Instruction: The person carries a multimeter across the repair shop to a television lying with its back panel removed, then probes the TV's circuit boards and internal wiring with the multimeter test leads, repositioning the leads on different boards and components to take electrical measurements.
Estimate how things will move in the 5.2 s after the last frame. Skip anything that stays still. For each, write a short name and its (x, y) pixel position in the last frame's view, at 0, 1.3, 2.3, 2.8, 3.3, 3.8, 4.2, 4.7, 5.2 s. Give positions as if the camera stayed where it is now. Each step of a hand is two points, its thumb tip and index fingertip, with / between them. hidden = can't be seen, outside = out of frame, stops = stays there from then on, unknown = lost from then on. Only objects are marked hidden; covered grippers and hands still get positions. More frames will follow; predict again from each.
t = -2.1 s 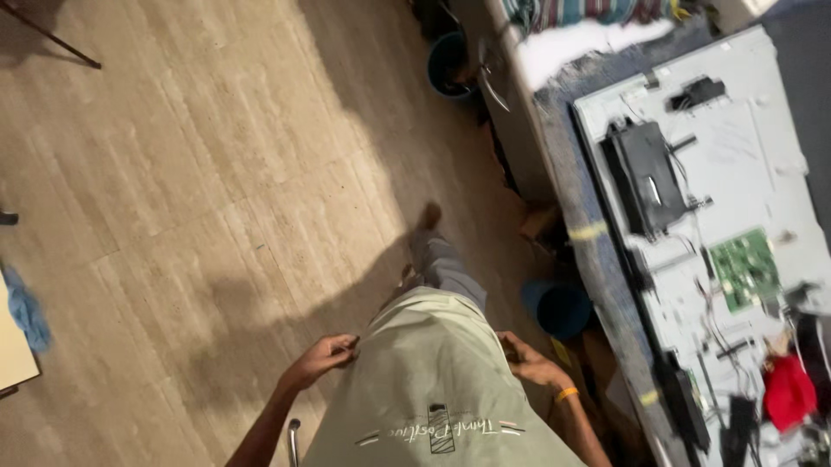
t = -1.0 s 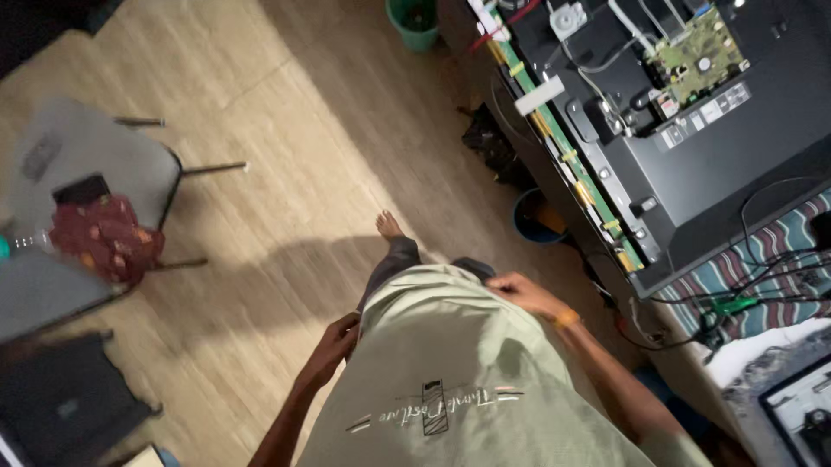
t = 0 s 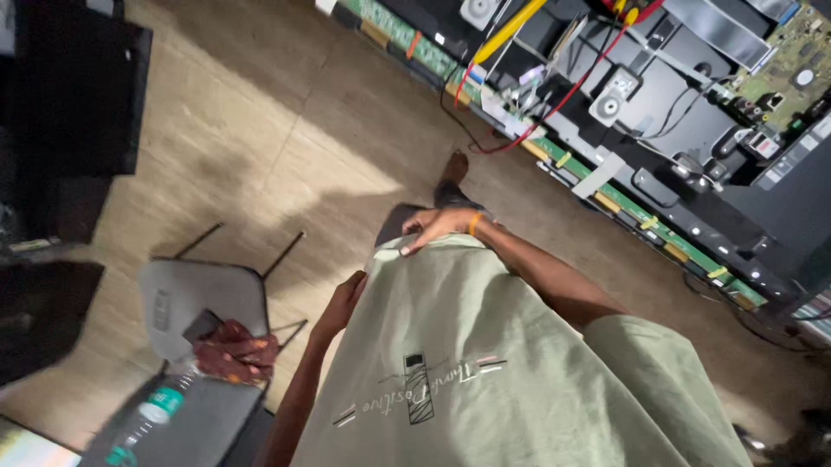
yellow test probe with red lead: (509, 31) (521, 74) (501, 185) (509, 180) (502, 188) (495, 192) (501, 195) stops
white ribbon cable with blue tip: hidden (503, 63) hidden hidden hidden (492, 104) stops
left hand: (367, 280)/(372, 282) (434, 98)/(426, 92) (480, 91)/(495, 81) unknown
right hand: (404, 255)/(412, 245) (562, 74)/(552, 55) (495, 143)/(508, 139) (503, 135)/(510, 134) (496, 146)/(503, 144) (490, 152)/(497, 150) (492, 154)/(499, 152) stops

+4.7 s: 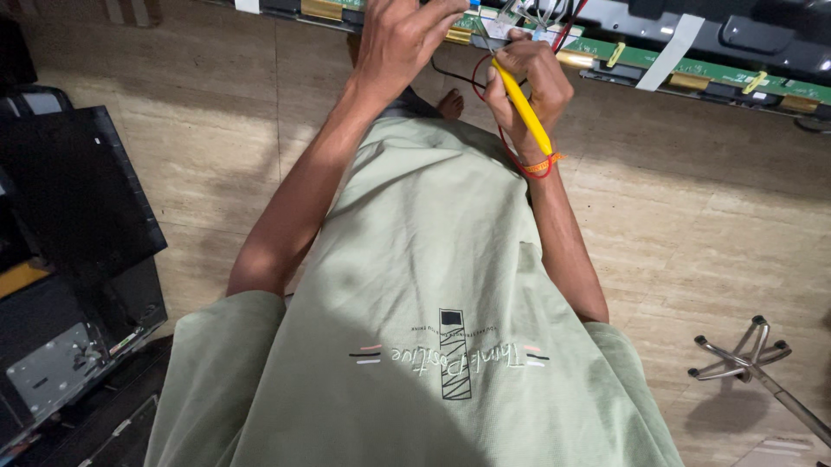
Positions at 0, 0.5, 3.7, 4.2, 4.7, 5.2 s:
yellow test probe with red lead: (523, 108) (519, 109) (557, 101) (554, 109) (560, 109) (556, 118)
white ribbon cable with blue tip: (474, 4) outside outside stops
right hand: (493, 65)/(504, 61) (491, 66)/(502, 65) (537, 49)/(545, 39) (535, 56)/(542, 49) (542, 52)/(545, 45) (543, 61)/(541, 55)

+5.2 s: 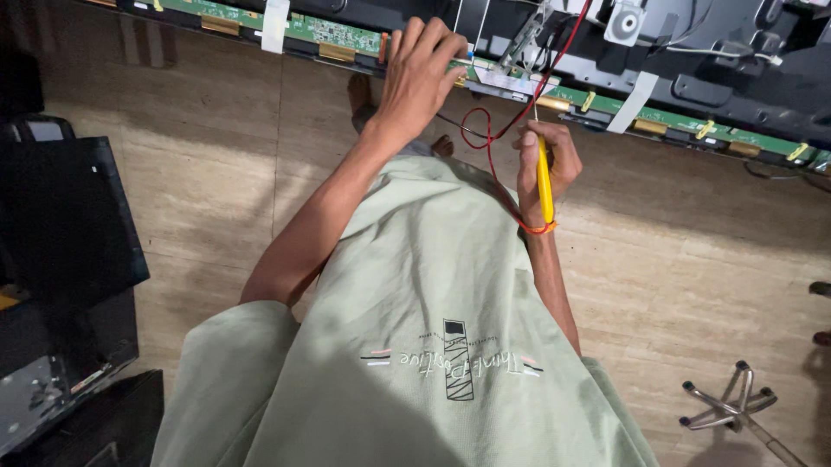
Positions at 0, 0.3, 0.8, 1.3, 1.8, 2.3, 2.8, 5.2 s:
yellow test probe with red lead: (544, 178) (546, 184) (539, 181) (536, 183) (535, 181) (542, 180) (528, 113) (469, 52)
white ribbon cable with blue tip: (466, 40) (465, 42) (455, 39) (444, 30) (452, 19) hidden hidden outside
left hand: (462, 71)/(463, 51) (460, 62)/(454, 50) (474, 50)/(437, 21) (461, 25)/(429, 14) (442, 9)/outside outside/(451, 14) outside/(458, 16) unknown
right hand: (532, 131)/(530, 126) (533, 137)/(533, 132) (529, 132)/(527, 126) (528, 135)/(528, 130) (525, 131)/(526, 126) (533, 130)/(534, 123) (515, 64)/(527, 46) (461, 7)/outside

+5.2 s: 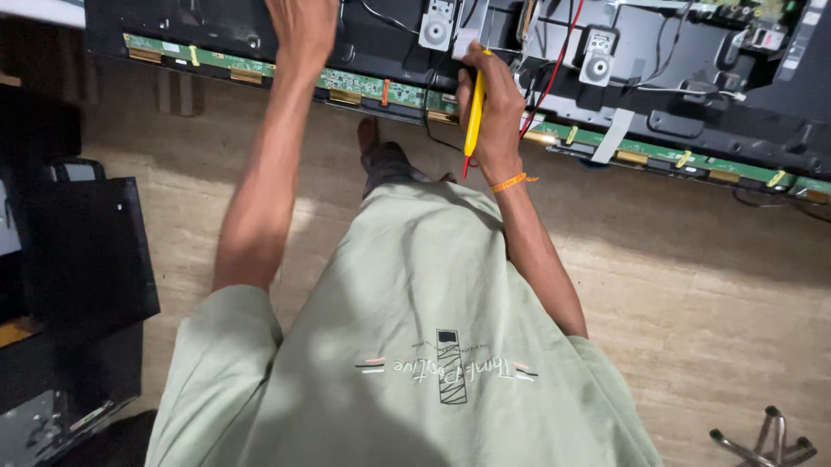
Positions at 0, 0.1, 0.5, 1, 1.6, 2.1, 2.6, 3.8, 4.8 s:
yellow test probe with red lead: (475, 109) (476, 107) (485, 113) (478, 138) (504, 130) (510, 129) (509, 128) (509, 125) (514, 124)
right hand: (467, 72)/(471, 57) (469, 72)/(473, 52) (474, 78)/(480, 62) (462, 106)/(466, 85) (490, 94)/(503, 87) (495, 92)/(506, 84) stops

